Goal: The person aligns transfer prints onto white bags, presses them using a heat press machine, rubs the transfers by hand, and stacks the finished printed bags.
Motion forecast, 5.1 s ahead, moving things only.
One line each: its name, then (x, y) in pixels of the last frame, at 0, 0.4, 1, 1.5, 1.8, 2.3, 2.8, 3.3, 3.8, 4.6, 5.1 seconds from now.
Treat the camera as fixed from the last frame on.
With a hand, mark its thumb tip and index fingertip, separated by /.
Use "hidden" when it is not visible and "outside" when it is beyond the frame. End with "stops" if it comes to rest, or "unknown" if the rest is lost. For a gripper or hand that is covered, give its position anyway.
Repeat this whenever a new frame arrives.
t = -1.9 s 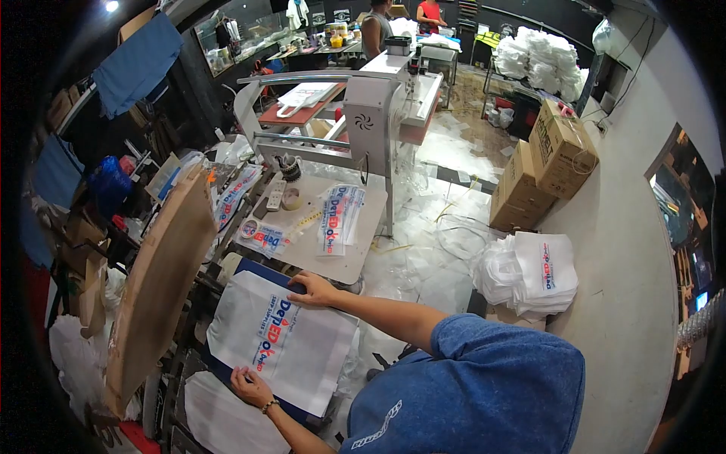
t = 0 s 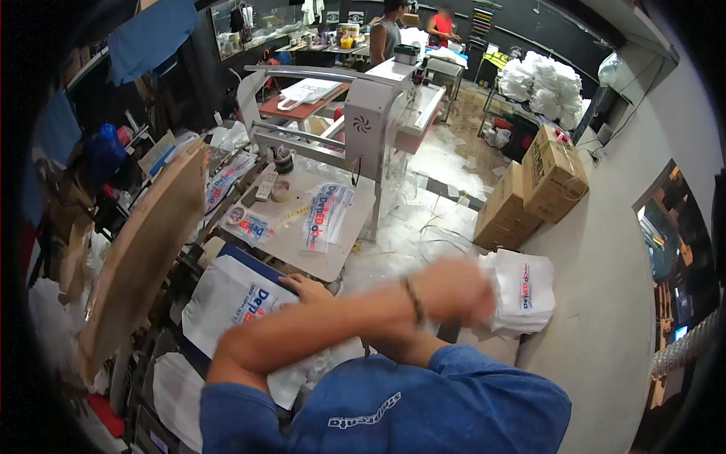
left hand: (482, 273)/(468, 270) (416, 305)/(405, 295) (274, 307)/(254, 290) (266, 346)/(243, 331) (255, 355)/(232, 342) (286, 309)/(269, 293) (260, 313)/(256, 310) (233, 361)/(229, 358) (271, 296)/(268, 295) (231, 347)/(226, 348) (252, 295)/(249, 296)
right hand: (285, 307)/(280, 276) (282, 303)/(282, 273) (277, 300)/(281, 267) (279, 300)/(283, 267) (278, 300)/(282, 266) (279, 296)/(282, 267) (283, 290)/(283, 267) (281, 291)/(282, 268) (282, 288)/(283, 267) (277, 295)/(282, 268) (279, 297)/(283, 267)

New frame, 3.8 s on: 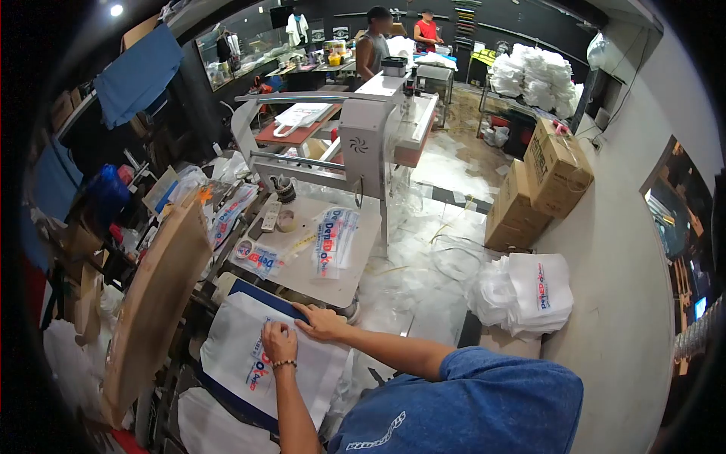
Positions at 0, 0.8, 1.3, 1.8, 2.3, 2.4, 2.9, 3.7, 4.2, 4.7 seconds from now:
left hand: (286, 328)/(283, 327) (252, 380)/(248, 381) (268, 328)/(265, 329) (259, 343)/(257, 345) (265, 340)/(261, 339) (261, 355)/(255, 352) (259, 376)/(237, 369) (257, 382)/(240, 373) (255, 384)/(245, 377) (254, 384)/(247, 379)
right hand: (297, 320)/(295, 298) (293, 328)/(294, 300) (294, 330)/(295, 299) (293, 330)/(294, 299) (294, 328)/(295, 299) (294, 328)/(295, 299) (294, 329)/(296, 300) (269, 356)/(257, 338) (268, 365)/(260, 356) (271, 383)/(258, 376)

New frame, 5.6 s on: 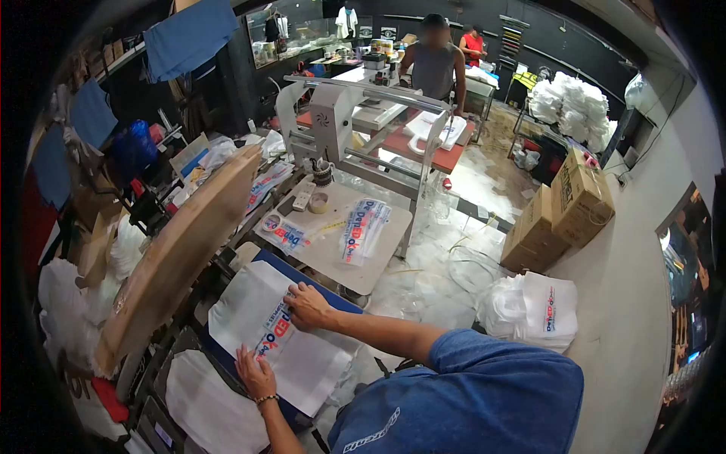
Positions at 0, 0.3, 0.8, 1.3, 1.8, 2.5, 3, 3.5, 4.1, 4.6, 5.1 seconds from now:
left hand: (259, 357)/(252, 350) (259, 357)/(252, 349) (258, 356)/(253, 349) (259, 357)/(253, 350) (259, 355)/(252, 350) (259, 355)/(252, 351) (258, 356)/(252, 350) (258, 356)/(252, 350) (259, 356)/(252, 350) (271, 354)/(249, 345) (281, 355)/(245, 341)
right hand: (292, 315)/(287, 301) (269, 354)/(262, 344) (291, 320)/(287, 312) (301, 307)/(299, 302) (290, 326)/(286, 320) (288, 308)/(284, 298) (277, 322)/(274, 315) (277, 329)/(276, 323) (310, 304)/(306, 294) (299, 316)/(290, 291) (300, 314)/(290, 293)

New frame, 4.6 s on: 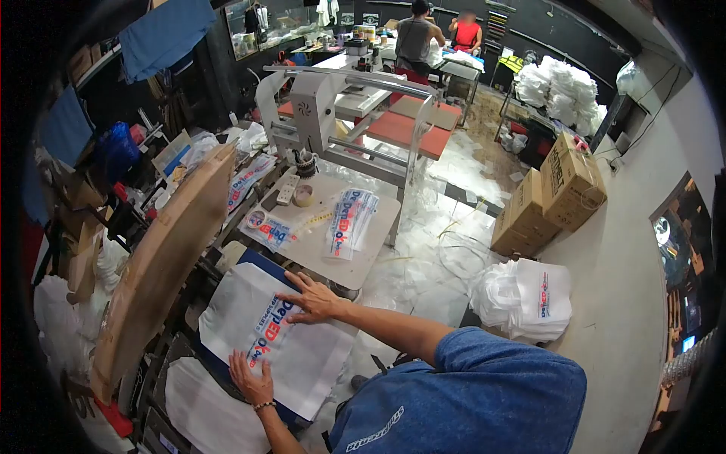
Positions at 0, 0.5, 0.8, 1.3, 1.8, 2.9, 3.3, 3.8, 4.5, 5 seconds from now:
clear transfer film: (270, 329) (270, 329) (270, 329) (270, 329) (270, 329) (268, 331) (268, 328) (271, 325) (276, 328) (293, 332)
right hand: (289, 317)/(278, 292) (290, 315)/(278, 293) (290, 310)/(278, 295) (290, 319)/(278, 295) (291, 310)/(278, 295) (289, 320)/(279, 284) (288, 320)/(278, 285) (288, 321)/(279, 286) (288, 320)/(276, 291) (297, 294)/(284, 283)

